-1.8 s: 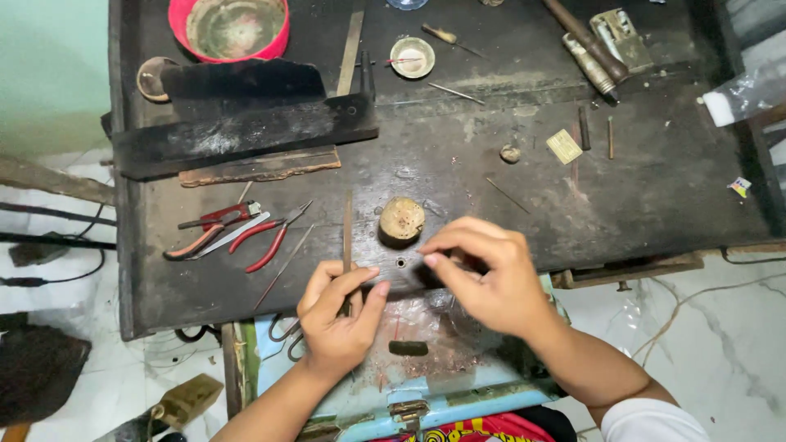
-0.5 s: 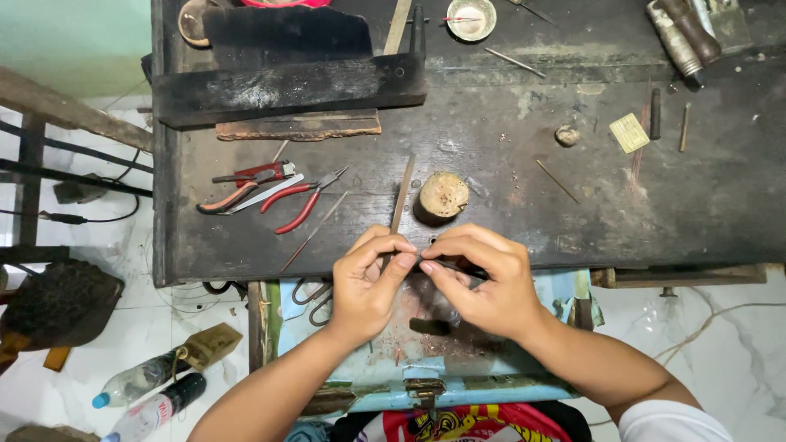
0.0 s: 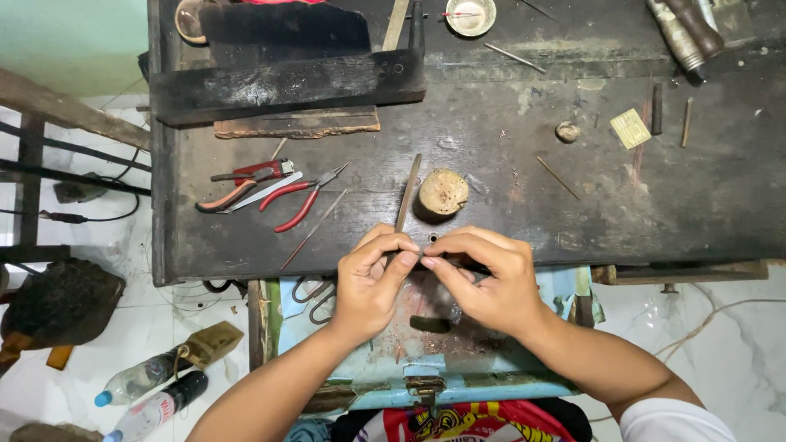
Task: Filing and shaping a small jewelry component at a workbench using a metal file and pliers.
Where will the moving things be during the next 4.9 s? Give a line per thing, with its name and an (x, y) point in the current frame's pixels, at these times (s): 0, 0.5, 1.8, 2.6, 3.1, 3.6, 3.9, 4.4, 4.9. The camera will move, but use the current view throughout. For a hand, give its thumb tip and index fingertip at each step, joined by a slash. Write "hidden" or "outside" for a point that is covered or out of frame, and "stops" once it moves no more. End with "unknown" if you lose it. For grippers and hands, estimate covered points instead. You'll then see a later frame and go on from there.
flat metal file: (402, 214) (398, 221) (427, 234) (433, 220) (415, 238) (415, 251) (417, 249) (425, 236) (425, 237)
tiny metal jewelry piece: (420, 254) (445, 217) (444, 215) (447, 216) stops
left hand: (413, 248)/(417, 248) (384, 250)/(388, 212) (416, 265)/(424, 235) (419, 240)/(433, 212) (401, 273)/(407, 241) (400, 282)/(407, 252) (402, 278)/(413, 251) (409, 265)/(421, 240) (405, 266)/(423, 239)
right hand: (431, 252)/(426, 255) (458, 222)/(451, 220) (454, 219)/(445, 214) (459, 222)/(476, 198) (452, 220)/(459, 226) (456, 221)/(456, 226) (455, 222)/(457, 227) (459, 222)/(457, 226) (462, 221)/(460, 234)

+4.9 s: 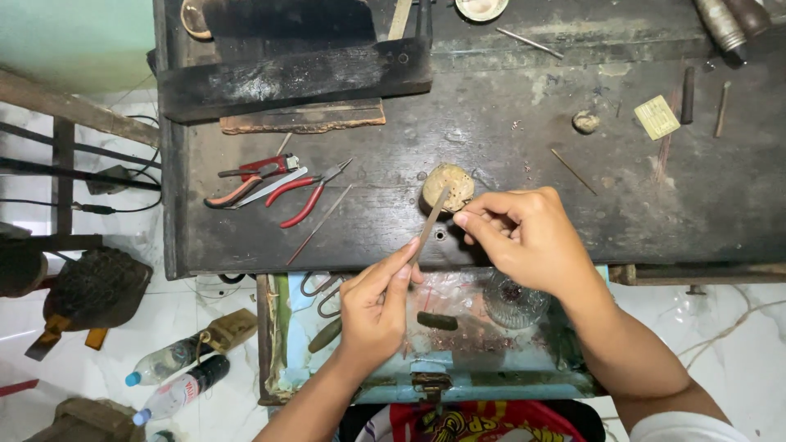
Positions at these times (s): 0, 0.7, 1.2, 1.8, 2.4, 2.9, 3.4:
flat metal file: (424, 237) (396, 239) (408, 247) (417, 224) (423, 234) (423, 226) (435, 211)
left hand: (403, 265)/(421, 238) (382, 274)/(383, 246) (393, 277)/(400, 248) (398, 257)/(411, 233) (403, 274)/(415, 246) (403, 264)/(415, 238) (417, 245)/(433, 222)
right hand: (465, 220)/(462, 233) (458, 215)/(467, 244) (459, 214)/(457, 235) (461, 214)/(458, 234) (458, 220)/(475, 222) (459, 222)/(469, 230) (460, 219)/(457, 232)

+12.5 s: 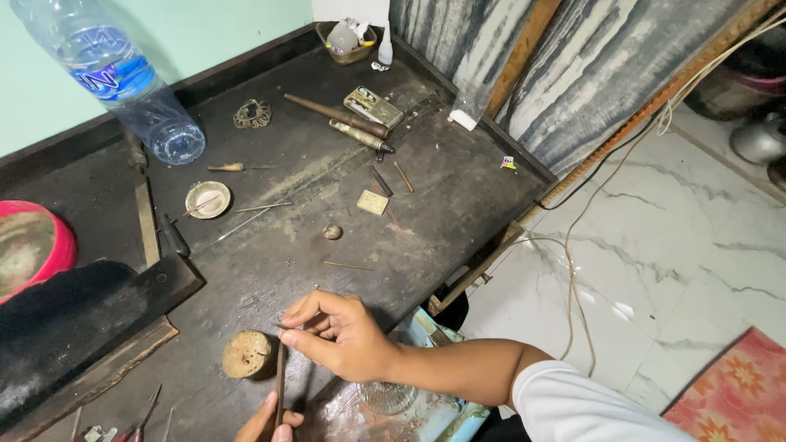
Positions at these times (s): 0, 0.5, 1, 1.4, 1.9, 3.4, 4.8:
flat metal file: (280, 399) (276, 396) (273, 397) (272, 397) (228, 403) (208, 414) (206, 412)
tiny metal jewelry piece: (279, 328) (276, 334) (272, 340) (276, 338) hidden (306, 284) (313, 299)
left hand: (281, 429)/(271, 398) (279, 428)/(265, 398) (276, 433)/(266, 400) (275, 431)/(264, 400) (238, 433)/(218, 404) outside/(196, 418) outside/(203, 421)
right hand: (286, 338)/(293, 328) (283, 342)/(291, 335) (281, 349)/(287, 341) (283, 346)/(289, 337) (316, 252)/(323, 254) (316, 282)/(311, 281) (323, 296)/(311, 298)

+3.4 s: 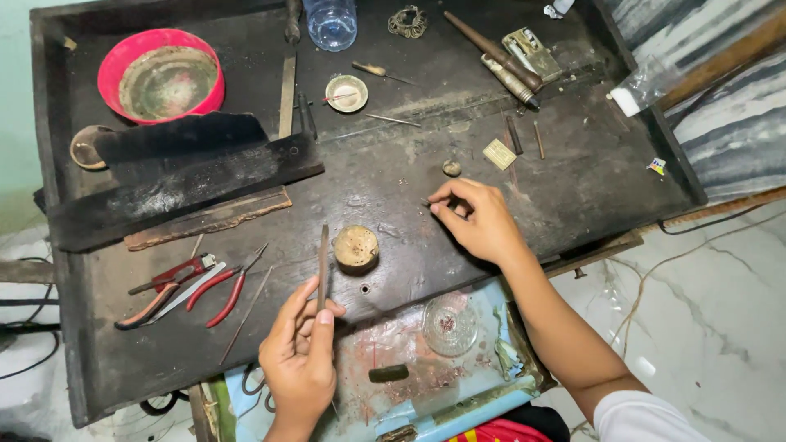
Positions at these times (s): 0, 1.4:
tiny metal jewelry piece: (427, 205) (429, 222)
right hand: (437, 207)/(433, 205) (439, 223)/(427, 220)

